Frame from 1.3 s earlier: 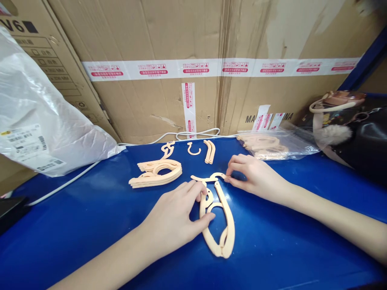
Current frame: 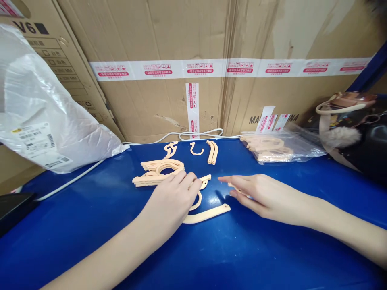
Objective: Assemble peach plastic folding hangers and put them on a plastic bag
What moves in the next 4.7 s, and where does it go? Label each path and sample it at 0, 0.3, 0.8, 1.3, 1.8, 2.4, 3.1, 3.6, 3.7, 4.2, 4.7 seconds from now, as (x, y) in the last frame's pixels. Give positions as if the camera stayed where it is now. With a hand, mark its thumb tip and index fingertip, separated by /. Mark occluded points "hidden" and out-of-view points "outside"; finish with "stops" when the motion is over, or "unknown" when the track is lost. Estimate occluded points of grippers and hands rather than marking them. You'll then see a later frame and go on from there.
peach folding hanger: (197, 203) (206, 208) (208, 196) (208, 196) (213, 197) (214, 199) (216, 202) (204, 211) (204, 211) (208, 216) (208, 216)
peach hanger extension piece: (237, 189) (233, 182) (227, 187) (231, 188) (230, 193) (236, 200) (239, 203) (234, 198) (232, 199) (222, 217) (215, 217)
left hand: (195, 190)/(197, 191) (215, 218)/(212, 214) (214, 204)/(210, 207) (214, 201)/(212, 203) (214, 204)/(212, 212) (215, 206)/(214, 213) (216, 209)/(215, 216) (203, 204)/(213, 192) (203, 203)/(213, 190) (207, 195)/(213, 187) (207, 199)/(213, 190)
right hand: (231, 193)/(218, 187) (229, 185)/(238, 193) (227, 189)/(235, 198) (224, 194)/(230, 200) (228, 199)/(232, 202) (229, 201)/(230, 201) (229, 205)/(237, 209) (248, 214)/(240, 220) (249, 213)/(239, 221) (238, 249)/(242, 240) (241, 227)/(221, 228)

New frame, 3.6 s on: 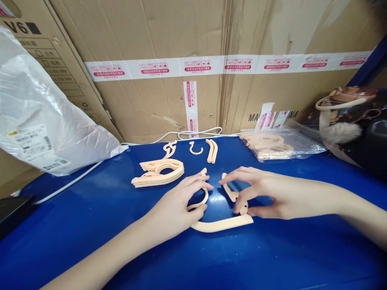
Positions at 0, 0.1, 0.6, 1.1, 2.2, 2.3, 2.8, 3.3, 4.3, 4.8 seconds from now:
peach folding hanger: (204, 211) (204, 211) (208, 216) (209, 216) (222, 205) (219, 203) (216, 190) (214, 188) (161, 168) (161, 168)
peach hanger extension piece: (234, 197) (233, 198) (223, 216) (216, 217) (211, 188) (210, 190) (203, 181) (201, 179) hidden hidden
left hand: (203, 204)/(214, 192) (203, 203)/(213, 190) (207, 194)/(213, 186) (207, 199)/(213, 190) (208, 211)/(217, 182) (213, 221)/(216, 182) (214, 210)/(211, 177) (215, 208)/(212, 174) (159, 177)/(161, 158) (159, 178)/(161, 158)
right hand: (249, 213)/(241, 219) (250, 212)/(240, 221) (239, 249)/(243, 240) (242, 227)/(222, 228) (226, 194)/(221, 191) (226, 194)/(220, 189) (228, 179)/(240, 188) (226, 175)/(234, 188) (225, 206)/(211, 182) (225, 207)/(211, 182)

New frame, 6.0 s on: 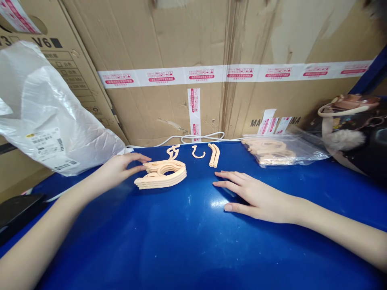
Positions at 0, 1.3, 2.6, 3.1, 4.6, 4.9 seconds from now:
peach hanger hook: (198, 154) (226, 176) (206, 181) (213, 165) (218, 168) (217, 169)
peach curved hanger arm: (213, 155) (239, 184) (227, 208) (230, 209) (205, 190) (207, 191)
peach curved hanger arm: (217, 155) (243, 181) (231, 201) stops
peach hanger extension piece: (175, 151) (232, 167) (212, 170) stops
left hand: (153, 164)/(151, 162) (223, 172)/(223, 168) (209, 212)/(203, 214) (212, 199)/(203, 201) (205, 197)/(205, 204) (207, 197)/(206, 205)

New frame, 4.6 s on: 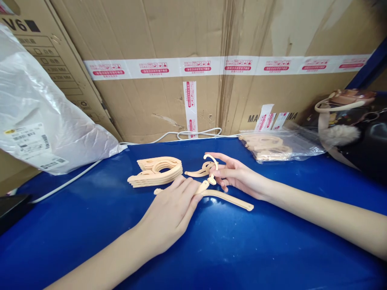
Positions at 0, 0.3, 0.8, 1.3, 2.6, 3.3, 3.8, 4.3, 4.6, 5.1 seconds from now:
peach hanger hook: (213, 165) (213, 166) (213, 169) (213, 167) (197, 171) (198, 174) (203, 175) (206, 177) (212, 171) (226, 167)
peach curved hanger arm: (201, 188) (202, 189) (202, 192) (201, 192) (185, 213) (179, 225) (181, 223) (185, 222) (195, 202) (228, 199)
peach curved hanger arm: (229, 198) (229, 198) (229, 198) (229, 198) (221, 190) (215, 196) (217, 197) (218, 201) (226, 182) (237, 168)
left hand: (201, 195)/(201, 202) (203, 195)/(202, 203) (203, 197)/(204, 193) (203, 198)/(203, 189) (202, 190)/(204, 192) (203, 193)/(207, 192) (207, 195)/(211, 192) (209, 199)/(214, 202) (210, 197)/(213, 196) (233, 202)/(231, 196)
right hand: (212, 174)/(205, 154) (212, 175)/(204, 156) (211, 178)/(203, 158) (210, 179)/(204, 155) (214, 180)/(223, 193) (212, 202)/(220, 204) (212, 205)/(214, 205) (211, 205)/(217, 211) (217, 196)/(220, 185) (234, 174)/(232, 169)

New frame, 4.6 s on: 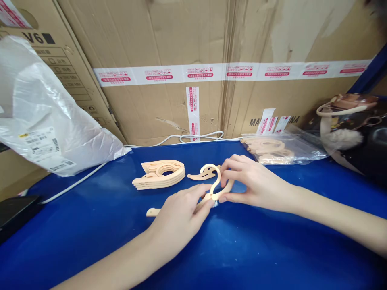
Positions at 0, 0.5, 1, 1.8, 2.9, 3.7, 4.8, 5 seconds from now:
peach hanger hook: (214, 175) (228, 171) (238, 175) hidden (233, 176) (230, 182) (222, 180) (224, 186)
peach curved hanger arm: (198, 205) (230, 202) (240, 197) (231, 196) (226, 202) (224, 204) (231, 199) (233, 206)
peach curved hanger arm: (229, 186) (239, 172) (241, 170) (227, 171) (238, 166) (234, 175) (223, 171) (222, 178)
peach hanger extension piece: (202, 176) (202, 176) (221, 170) (209, 185) (212, 200) (211, 206) (211, 208) (197, 207)
left hand: (213, 200)/(215, 200) (235, 205)/(233, 200) (227, 183)/(223, 168) (192, 194)/(211, 184) (211, 200)/(209, 211) (213, 206)/(206, 209) (215, 209)/(208, 212) (218, 215)/(210, 216)
right hand: (219, 200)/(223, 188) (236, 178)/(234, 173) (246, 172)/(242, 171) (230, 193)/(230, 189) (228, 206)/(220, 197) (226, 209)/(220, 207) (234, 175)/(231, 180) (233, 181)/(228, 184)

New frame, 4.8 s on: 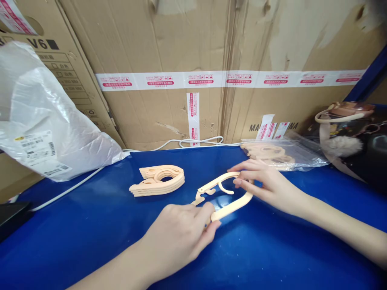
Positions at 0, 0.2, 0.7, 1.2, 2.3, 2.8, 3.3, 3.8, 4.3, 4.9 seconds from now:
peach hanger hook: (224, 188) (226, 194) (231, 167) (231, 172) (226, 178) (221, 204) (236, 229) (229, 229) (205, 209) hidden
peach curved hanger arm: (233, 208) (235, 216) (237, 217) (239, 219) (233, 218) (235, 228) (238, 269) (215, 252) (207, 189) (205, 187)
peach curved hanger arm: (224, 177) (223, 185) (236, 164) (235, 168) (231, 172) (221, 192) (244, 232) (238, 231) (210, 221) (208, 219)
peach hanger extension piece: (212, 217) (197, 217) (163, 215) (209, 187) (228, 212) (209, 211) (210, 212) (211, 214) (209, 193) (207, 191)
peach hanger extension piece: (201, 196) (201, 196) (201, 196) (201, 196) (201, 196) (198, 198) (196, 200) (249, 173) (236, 200) (238, 200)
left hand: (217, 219)/(210, 223) (220, 226)/(211, 227) (207, 238)/(209, 237) (206, 226)/(218, 228) (214, 223)/(213, 222) (207, 226)/(229, 212) (205, 254)/(213, 259) (216, 223)/(206, 214) (198, 195)/(199, 200) (193, 194)/(196, 200)
right hand: (236, 182)/(233, 187) (235, 188)/(229, 192) (238, 178)/(230, 170) (240, 175)/(231, 174) (239, 180)/(229, 183) (233, 195)/(232, 197) (216, 193)/(210, 187) (251, 153)/(246, 154) (235, 204)/(222, 196) (236, 201)/(230, 205)

